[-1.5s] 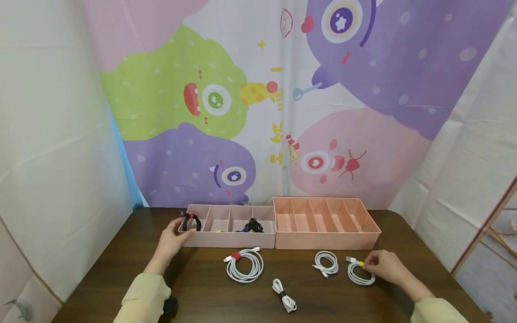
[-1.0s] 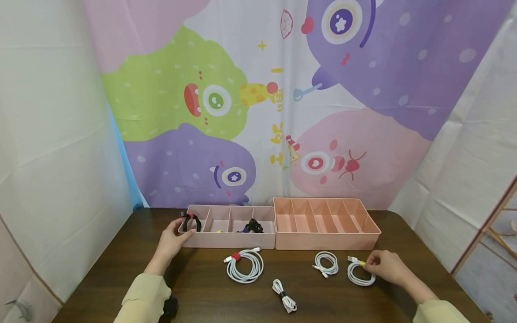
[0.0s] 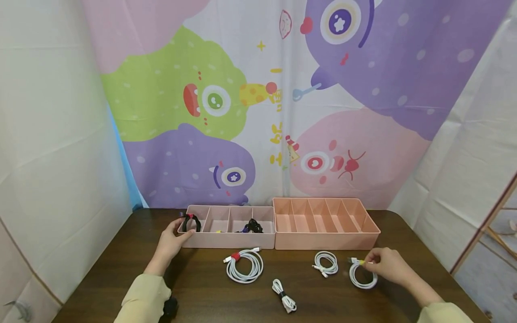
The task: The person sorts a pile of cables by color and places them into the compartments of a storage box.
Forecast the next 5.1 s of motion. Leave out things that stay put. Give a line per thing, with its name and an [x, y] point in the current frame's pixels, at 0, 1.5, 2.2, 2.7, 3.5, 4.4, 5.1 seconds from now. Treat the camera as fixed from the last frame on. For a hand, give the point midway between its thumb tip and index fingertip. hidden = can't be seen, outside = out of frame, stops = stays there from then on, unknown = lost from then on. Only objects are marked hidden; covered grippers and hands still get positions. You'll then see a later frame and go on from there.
coiled white cable with yellow tie: [363, 275] [360, 257] [356, 246] [351, 237] [341, 229] [324, 219] [317, 210]
right hand: [357, 260] [355, 243] [351, 232] [347, 224] [337, 216] [323, 208] [316, 201]

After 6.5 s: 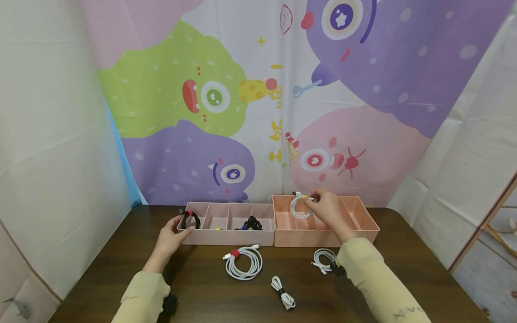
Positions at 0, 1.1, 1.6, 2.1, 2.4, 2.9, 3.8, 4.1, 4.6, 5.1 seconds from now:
coiled white cable with yellow tie: [301, 205] [290, 216] [289, 218] [287, 219] [288, 220] [286, 221] [280, 222] stops
right hand: [302, 198] [291, 207] [288, 209] [286, 209] [287, 209] [287, 213] [292, 207] [294, 207] [299, 209] [305, 211]

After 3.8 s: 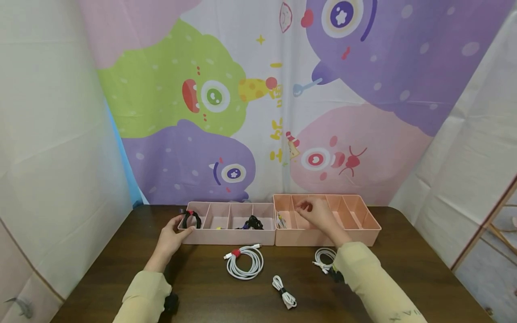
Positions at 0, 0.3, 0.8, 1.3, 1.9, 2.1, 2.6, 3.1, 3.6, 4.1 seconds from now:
right hand: [293, 206] [295, 206] [300, 208] [305, 210] [315, 212] [318, 214] [325, 224] [329, 230] [328, 235] [328, 237]

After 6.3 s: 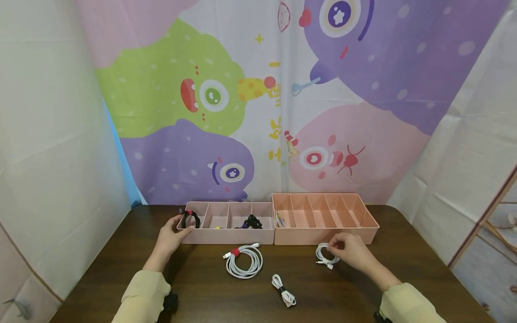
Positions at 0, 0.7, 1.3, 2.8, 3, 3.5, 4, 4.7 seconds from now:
small coiled white cable: [327, 255] [328, 251] [329, 241] [318, 219] [316, 217] [311, 212] [308, 211] [305, 214]
right hand: [323, 245] [325, 240] [326, 232] [317, 210] [313, 207] [310, 203] [306, 200] [302, 205]

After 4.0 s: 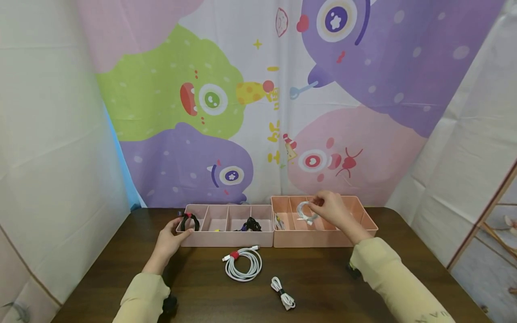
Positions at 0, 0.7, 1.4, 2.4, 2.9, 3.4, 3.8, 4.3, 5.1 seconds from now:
small coiled white cable: [307, 213] [304, 216] [306, 218] [305, 218] [305, 213] [301, 219] [301, 221] [303, 224] [302, 225]
right hand: [305, 202] [301, 207] [306, 210] [306, 209] [304, 206] [300, 210] [299, 215] [298, 217] [299, 213]

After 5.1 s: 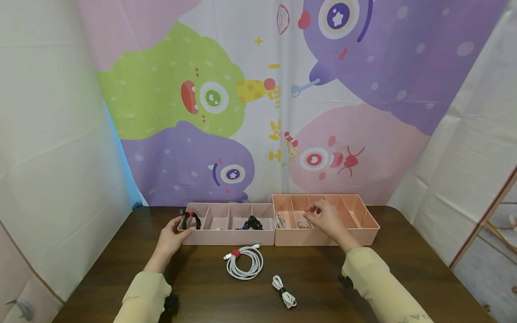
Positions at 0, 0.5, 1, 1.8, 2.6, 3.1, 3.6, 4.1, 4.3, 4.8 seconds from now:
right hand: [300, 212] [303, 208] [304, 209] [301, 214] [299, 230] [295, 243] [289, 258] [283, 268] [281, 272] [279, 287]

